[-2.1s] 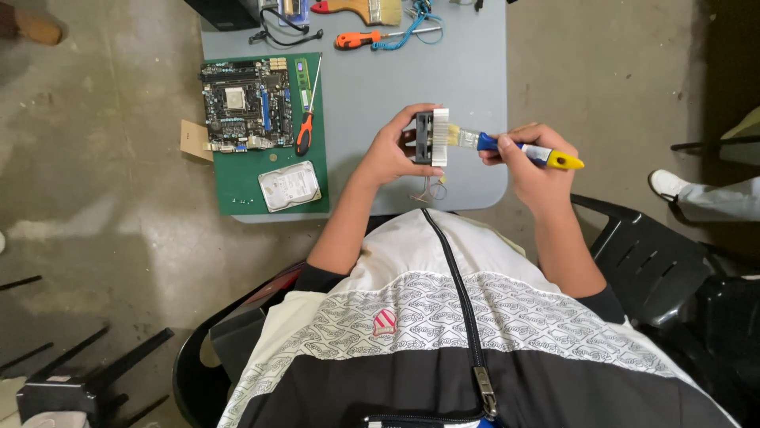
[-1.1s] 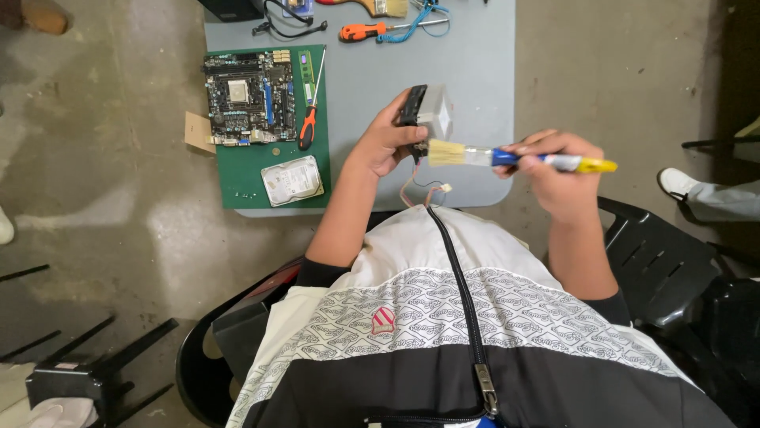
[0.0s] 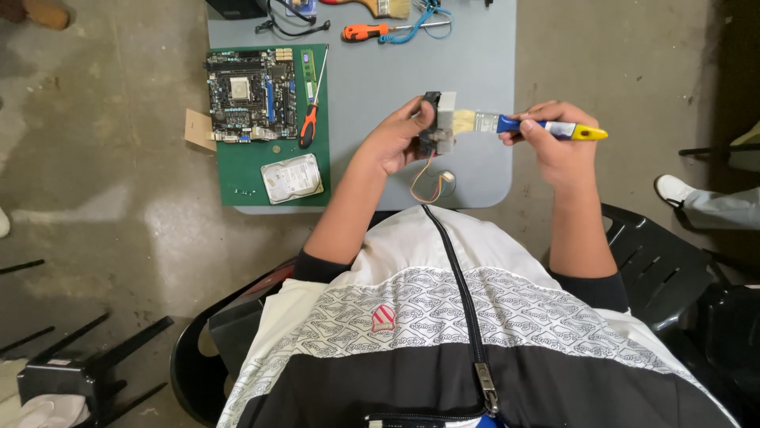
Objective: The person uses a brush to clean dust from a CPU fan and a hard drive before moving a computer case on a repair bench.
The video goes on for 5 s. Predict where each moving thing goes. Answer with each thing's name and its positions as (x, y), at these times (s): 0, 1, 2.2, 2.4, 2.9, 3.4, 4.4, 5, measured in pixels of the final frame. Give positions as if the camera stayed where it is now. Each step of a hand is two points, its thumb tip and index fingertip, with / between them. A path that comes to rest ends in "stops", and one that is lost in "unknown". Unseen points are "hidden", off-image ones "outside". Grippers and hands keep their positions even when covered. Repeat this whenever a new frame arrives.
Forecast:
CPU fan with heatsink: (438, 122) (445, 128) (445, 127) (441, 126) (437, 127) (431, 128) (455, 136) (441, 121)
blue and yellow handled paintbrush: (528, 126) (524, 140) (523, 151) (523, 159) (530, 146) (582, 144) (502, 149) (548, 127)
left hand: (435, 104)/(441, 101) (441, 111)/(449, 107) (443, 108)/(448, 104) (432, 107)/(446, 101) (429, 111)/(443, 103) (420, 89)/(452, 118) (461, 158)/(453, 110) (422, 130)/(441, 103)
right hand: (520, 124)/(526, 126) (510, 140)/(518, 135) (512, 146)/(517, 145) (526, 152)/(527, 151) (519, 144)/(523, 142) (580, 125)/(568, 128) (459, 142)/(471, 119) (582, 110)/(536, 117)

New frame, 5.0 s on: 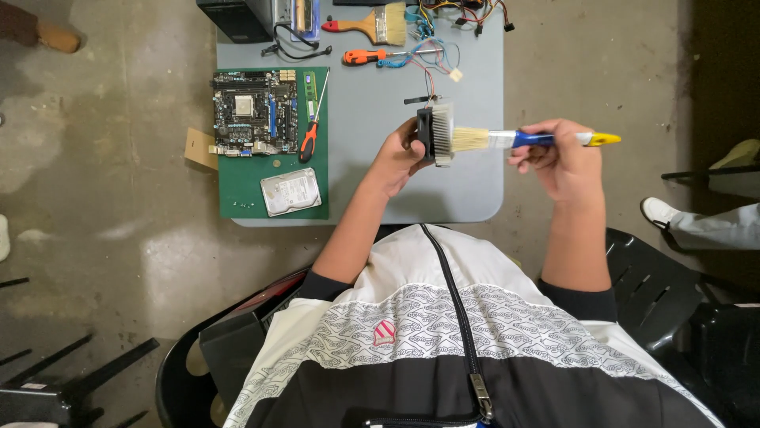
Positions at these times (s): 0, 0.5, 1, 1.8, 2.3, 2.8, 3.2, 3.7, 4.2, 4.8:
CPU fan with heatsink: (436, 134) (440, 139) (441, 140) (450, 145) (454, 144) (448, 147) (447, 153) (445, 151) (442, 146) (431, 144)
blue and yellow handled paintbrush: (536, 139) (512, 143) (522, 152) (535, 151) (529, 155) (526, 155) (526, 157) (542, 155) (517, 159) (520, 149)
left hand: (418, 141)/(435, 119) (433, 146)/(438, 122) (442, 146)/(438, 119) (449, 152)/(448, 128) (448, 159)/(450, 126) (454, 162)/(446, 131) (449, 172)/(446, 133) (443, 166)/(443, 130) (422, 138)/(438, 148) (420, 134)/(431, 149)
right hand: (566, 123)/(525, 131) (517, 126)/(505, 133) (520, 139)/(510, 146) (540, 137)/(526, 144) (550, 139)/(530, 146) (530, 146)/(517, 150) (545, 143)/(527, 149) (548, 147)/(536, 148) (525, 147)/(516, 150) (508, 138)/(509, 145)

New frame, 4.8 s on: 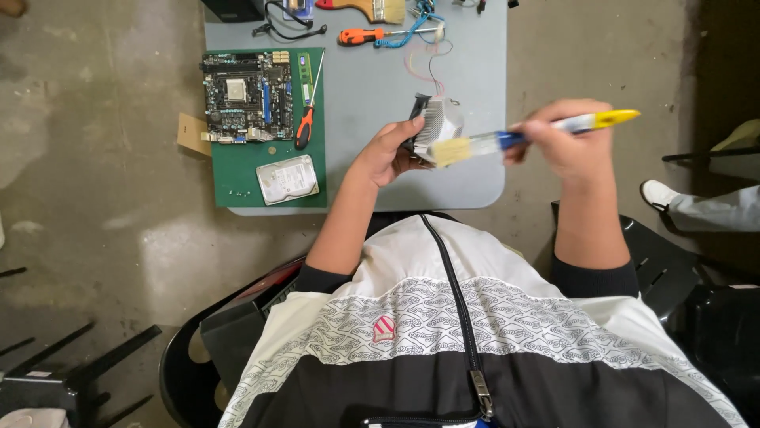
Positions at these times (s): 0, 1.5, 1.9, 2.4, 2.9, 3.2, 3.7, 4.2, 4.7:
CPU fan with heatsink: (435, 128) (437, 127) (440, 129) (440, 127) (437, 130) (434, 140) (477, 153) (488, 149) (491, 147)
blue and yellow handled paintbrush: (530, 134) (508, 147) (513, 147) (497, 173) (547, 140) (536, 161) (616, 122) (578, 140) (622, 130)
left hand: (423, 118)/(435, 134) (438, 109)/(441, 135) (436, 107)/(440, 134) (438, 104)/(442, 129) (420, 132)/(432, 127) (417, 153)/(434, 120) (461, 160)/(467, 132) (483, 163)/(489, 170) (484, 162)/(489, 170)
right hand: (517, 123)/(518, 130) (487, 153)/(495, 155) (499, 150)/(501, 153) (484, 175)/(487, 177) (538, 131)/(534, 137) (523, 148)/(517, 152) (641, 101)/(618, 116) (600, 113)/(580, 133) (624, 106)/(623, 129)

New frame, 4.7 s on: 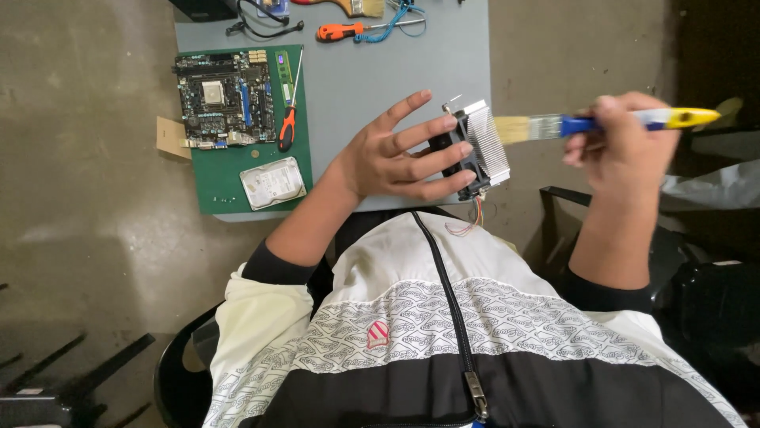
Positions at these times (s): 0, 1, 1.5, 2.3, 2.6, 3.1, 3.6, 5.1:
blue and yellow handled paintbrush: (602, 124) (602, 126) (589, 129) (591, 132) (597, 133) (588, 125) (586, 128) (584, 138)
left hand: (466, 164)/(470, 173) (476, 161)/(481, 171) (474, 157)/(478, 168) (472, 154)/(478, 167) (478, 157)/(485, 168) (467, 150)/(474, 165) (468, 153)/(473, 169) (470, 158)/(461, 116)
right hand: (604, 99)/(603, 122) (598, 100)/(596, 124) (601, 107)/(586, 128) (602, 108)/(588, 126) (603, 109)/(587, 129) (610, 101)/(587, 115) (593, 106)/(574, 123) (599, 119)/(581, 132)

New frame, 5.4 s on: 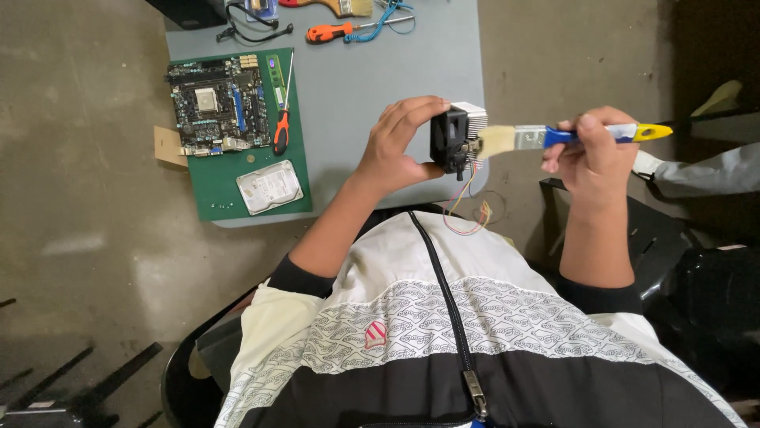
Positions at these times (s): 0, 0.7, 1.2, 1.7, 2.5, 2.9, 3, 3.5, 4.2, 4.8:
CPU fan with heatsink: (457, 138) (424, 127) (424, 130) (442, 134) (427, 127) (438, 133) (429, 127) (425, 122) (431, 127) (428, 132)
blue and yellow handled paintbrush: (571, 137) (518, 144) (514, 137) (508, 116) (510, 173) (513, 129) (503, 155) (496, 139) (483, 143) (493, 126)
left hand: (451, 153)/(444, 109) (417, 156)/(429, 86) (420, 160)/(416, 93) (426, 160)/(419, 93) (421, 155)/(402, 92) (429, 158)/(412, 96) (424, 153)/(404, 91) (418, 151)/(398, 88) (423, 158)/(408, 94) (421, 160)/(401, 96)
right hand: (580, 118)/(568, 132) (514, 131)/(506, 138) (503, 121)/(503, 139) (506, 99)/(500, 105) (487, 170)/(493, 178) (492, 133)/(505, 138) (480, 160)/(494, 164) (473, 141)/(485, 147) (459, 143)/(470, 150) (468, 122)/(477, 131)

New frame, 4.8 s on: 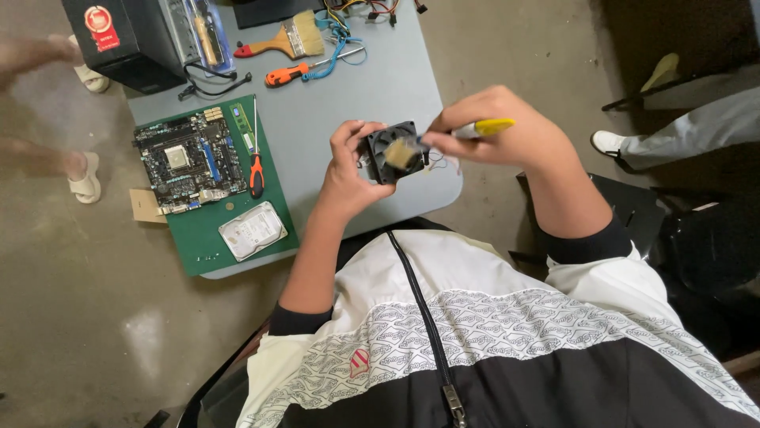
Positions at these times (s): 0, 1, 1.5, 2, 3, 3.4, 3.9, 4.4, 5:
CPU fan with heatsink: (393, 152) (393, 145) (382, 142) (382, 141) (383, 146) (379, 147) (377, 142) stops
blue and yellow handled paintbrush: (449, 139) (456, 145) (444, 146) (463, 136) (467, 143) (480, 131) (440, 161) (430, 188) (432, 149)
left hand: (392, 180)/(361, 124) (392, 172)/(364, 121) (384, 172)/(350, 120) (386, 165)/(347, 120) (384, 170)/(348, 124) (382, 172)/(346, 128) (383, 171)/(340, 126) (378, 166)/(332, 124) (375, 170)/(336, 127)
right hand: (425, 139)/(436, 146) (434, 149)/(443, 158) (424, 144)/(433, 157) (444, 128)/(453, 147) (452, 135)/(459, 154) (463, 120)/(468, 136) (424, 153)/(425, 166) (419, 175)/(422, 187) (426, 141)/(426, 152)

